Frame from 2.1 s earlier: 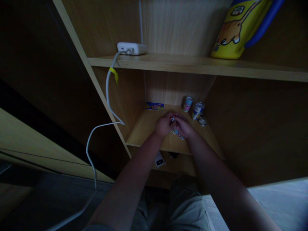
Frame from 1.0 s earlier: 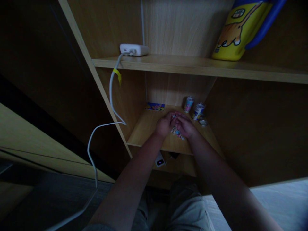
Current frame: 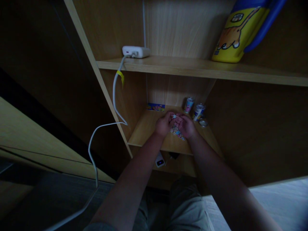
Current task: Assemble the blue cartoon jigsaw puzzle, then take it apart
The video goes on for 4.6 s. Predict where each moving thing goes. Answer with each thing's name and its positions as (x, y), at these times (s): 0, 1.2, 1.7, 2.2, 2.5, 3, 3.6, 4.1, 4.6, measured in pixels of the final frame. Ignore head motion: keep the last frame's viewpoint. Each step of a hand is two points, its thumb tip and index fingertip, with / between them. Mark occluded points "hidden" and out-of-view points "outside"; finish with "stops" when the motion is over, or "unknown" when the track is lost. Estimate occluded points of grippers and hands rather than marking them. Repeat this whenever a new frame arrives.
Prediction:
small blue cartoon jigsaw puzzle pieces: (174, 117) (176, 121) (177, 130) (177, 130) (175, 131) (176, 130) (174, 129) stops
left hand: (175, 119)/(174, 115) (173, 118)/(174, 113) (167, 117)/(168, 116) (159, 124)/(158, 119) (167, 129)/(172, 124) (169, 130)/(170, 129) (168, 128)/(168, 128) (163, 123)/(164, 126) (154, 123)/(155, 124)
right hand: (180, 116)/(179, 115) (180, 115)/(183, 115) (188, 117)/(190, 118) unknown

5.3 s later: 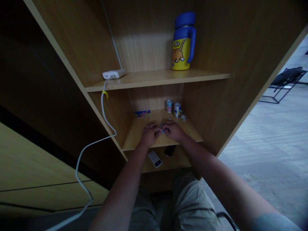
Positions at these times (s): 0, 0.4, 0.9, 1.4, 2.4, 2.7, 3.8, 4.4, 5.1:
left hand: (161, 133)/(161, 130) (155, 128)/(156, 129) (139, 126)/(141, 126) unknown
right hand: (165, 130)/(162, 130) (166, 131)/(163, 131) (170, 125)/(167, 126) (179, 120)/(176, 120) (176, 121)/(174, 119) (175, 124)/(173, 121) (166, 127)/(164, 122) (161, 129)/(161, 124) (163, 126)/(163, 126)

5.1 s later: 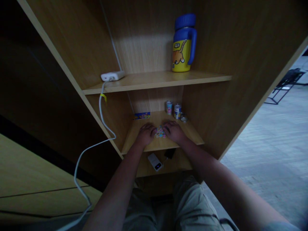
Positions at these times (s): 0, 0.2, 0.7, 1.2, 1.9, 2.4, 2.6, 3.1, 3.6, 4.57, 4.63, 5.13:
left hand: (156, 130)/(157, 130) (156, 130)/(157, 130) (156, 131)/(157, 130) (156, 132)/(157, 130) (153, 130)/(154, 127) (141, 127)/(141, 129) (141, 128)/(141, 128) (150, 130)/(150, 129) (146, 130)/(146, 129) (150, 129)/(147, 130) (150, 130)/(147, 130) (145, 127)/(145, 128)
right hand: (163, 129)/(163, 128) (161, 132)/(160, 132) (161, 132)/(160, 132) (171, 123)/(175, 123) (161, 133)/(160, 133) (160, 135)/(158, 132) (160, 135)/(159, 132) (173, 125)/(173, 123) (175, 127)/(177, 123) (176, 126)/(179, 124) (176, 126)/(179, 124) (175, 126)/(174, 125)

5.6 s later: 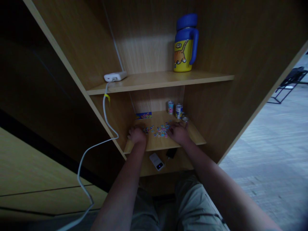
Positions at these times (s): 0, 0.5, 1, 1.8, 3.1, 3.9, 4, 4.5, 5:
left hand: (139, 128)/(139, 128) (151, 128)/(151, 129) (152, 129)/(152, 130) (160, 137)/(159, 135) (156, 129)/(156, 131) (155, 129)/(156, 129) (154, 129)/(156, 129) (152, 129)/(155, 128) (151, 129)/(154, 129)
right hand: (169, 131)/(171, 131) (169, 129)/(170, 130) (180, 127)/(180, 127) (167, 131)/(166, 131) (164, 134)/(161, 133) (173, 127)/(171, 124) (174, 127)/(174, 125) (170, 128)/(173, 123) (167, 128)/(170, 124)

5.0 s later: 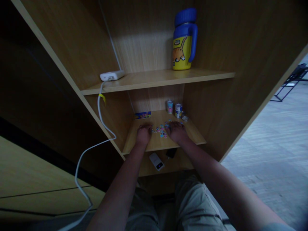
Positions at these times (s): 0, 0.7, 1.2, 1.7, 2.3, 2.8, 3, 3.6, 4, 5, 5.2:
left hand: (150, 129)/(153, 129) (158, 134)/(161, 134) (160, 134)/(161, 135) (161, 134)/(163, 135) (160, 133)/(162, 133) (160, 134)/(164, 131) (160, 134)/(163, 133) (161, 134)/(163, 133) (160, 134)/(162, 133) (153, 129)/(155, 130) (151, 128)/(153, 128)
right hand: (167, 128)/(169, 124) (169, 127)/(168, 123) (169, 129)/(168, 125) (167, 130)/(166, 128) (167, 130)/(166, 125) (164, 135)/(159, 130) (165, 132)/(161, 127) (166, 130)/(165, 124) (163, 134)/(161, 128) (175, 131)/(172, 128) (176, 134)/(173, 130)

